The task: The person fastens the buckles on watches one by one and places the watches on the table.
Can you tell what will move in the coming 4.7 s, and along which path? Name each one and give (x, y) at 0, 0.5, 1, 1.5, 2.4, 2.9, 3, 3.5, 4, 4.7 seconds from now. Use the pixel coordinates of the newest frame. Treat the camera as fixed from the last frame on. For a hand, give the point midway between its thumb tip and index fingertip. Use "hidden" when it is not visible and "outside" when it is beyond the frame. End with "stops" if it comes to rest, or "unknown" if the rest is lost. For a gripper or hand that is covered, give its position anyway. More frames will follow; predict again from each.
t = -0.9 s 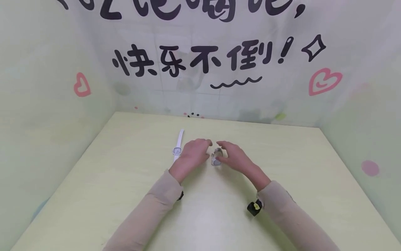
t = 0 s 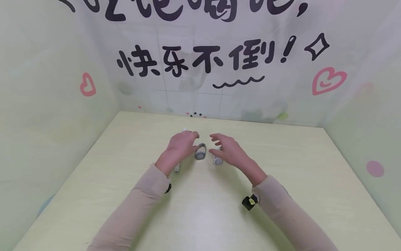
white wristwatch: (177, 167) (177, 167) (177, 167) (177, 167) (177, 167) (177, 167) (177, 167) (175, 152) (174, 150) (168, 150)
left hand: (193, 143) (187, 144) (182, 148) (179, 151) (176, 155) (174, 158) (174, 158) (175, 160) (176, 162) (174, 166)
right hand: (204, 143) (199, 145) (195, 144) (190, 143) (185, 139) (182, 140) (181, 140) (177, 139) (178, 137) (171, 141)

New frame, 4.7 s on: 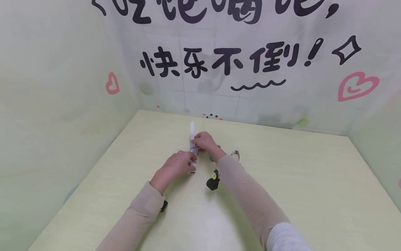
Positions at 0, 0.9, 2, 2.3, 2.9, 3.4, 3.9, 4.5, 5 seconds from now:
white wristwatch: (193, 149) (196, 149) (209, 136) (212, 136) (215, 137) (217, 135) (219, 138) stops
left hand: (190, 165) (192, 160) (197, 136) (194, 130) (193, 125) (196, 122) (204, 125) (208, 130) (213, 131)
right hand: (187, 141) (192, 139) (210, 125) (217, 122) (215, 127) (216, 130) (216, 132) (217, 134) (212, 129)

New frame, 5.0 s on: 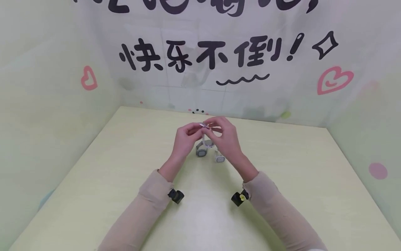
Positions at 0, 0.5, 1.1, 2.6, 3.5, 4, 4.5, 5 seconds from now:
white wristwatch: (206, 136) (209, 137) (207, 136) (210, 133) (211, 132) (213, 133) (218, 136) (218, 138)
left hand: (199, 127) (204, 126) (205, 130) (202, 130) (204, 130) (207, 130) (212, 134) (214, 135)
right hand: (198, 125) (203, 125) (204, 124) (210, 125) (208, 129) (211, 130) (215, 133) (217, 134)

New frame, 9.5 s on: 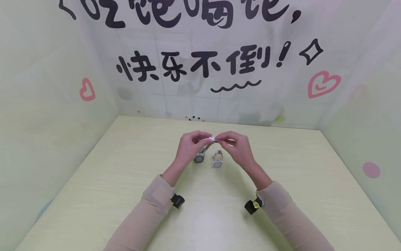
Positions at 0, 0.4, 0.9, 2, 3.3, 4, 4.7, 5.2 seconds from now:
left hand: (206, 138) (206, 138) (206, 139) (207, 139) (204, 140) (203, 145) (197, 142) (198, 142)
right hand: (212, 140) (211, 140) (210, 140) (208, 141) (208, 140) (203, 143) (206, 141) (208, 140)

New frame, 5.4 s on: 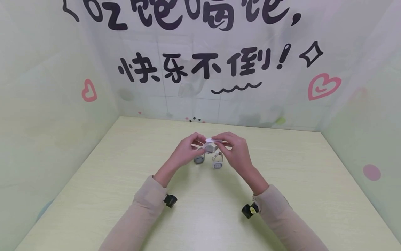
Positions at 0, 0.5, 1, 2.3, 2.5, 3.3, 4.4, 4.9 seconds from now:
white wristwatch: (210, 145) (209, 146) (209, 147) (211, 145) (212, 145) (215, 145) (221, 144) (225, 144)
left hand: (201, 145) (201, 144) (201, 143) (201, 140) (201, 140) (205, 141) (209, 141) (215, 142)
right hand: (209, 140) (209, 143) (208, 145) (208, 145) (209, 144) (212, 143) (219, 140) (224, 141)

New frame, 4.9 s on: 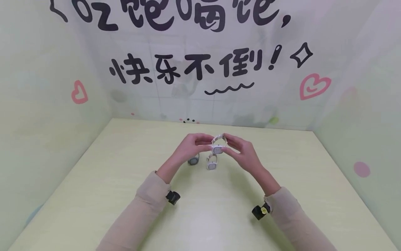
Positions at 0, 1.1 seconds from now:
white wristwatch: (219, 145) (226, 155)
left hand: (208, 142) (217, 154)
right hand: (217, 142) (223, 151)

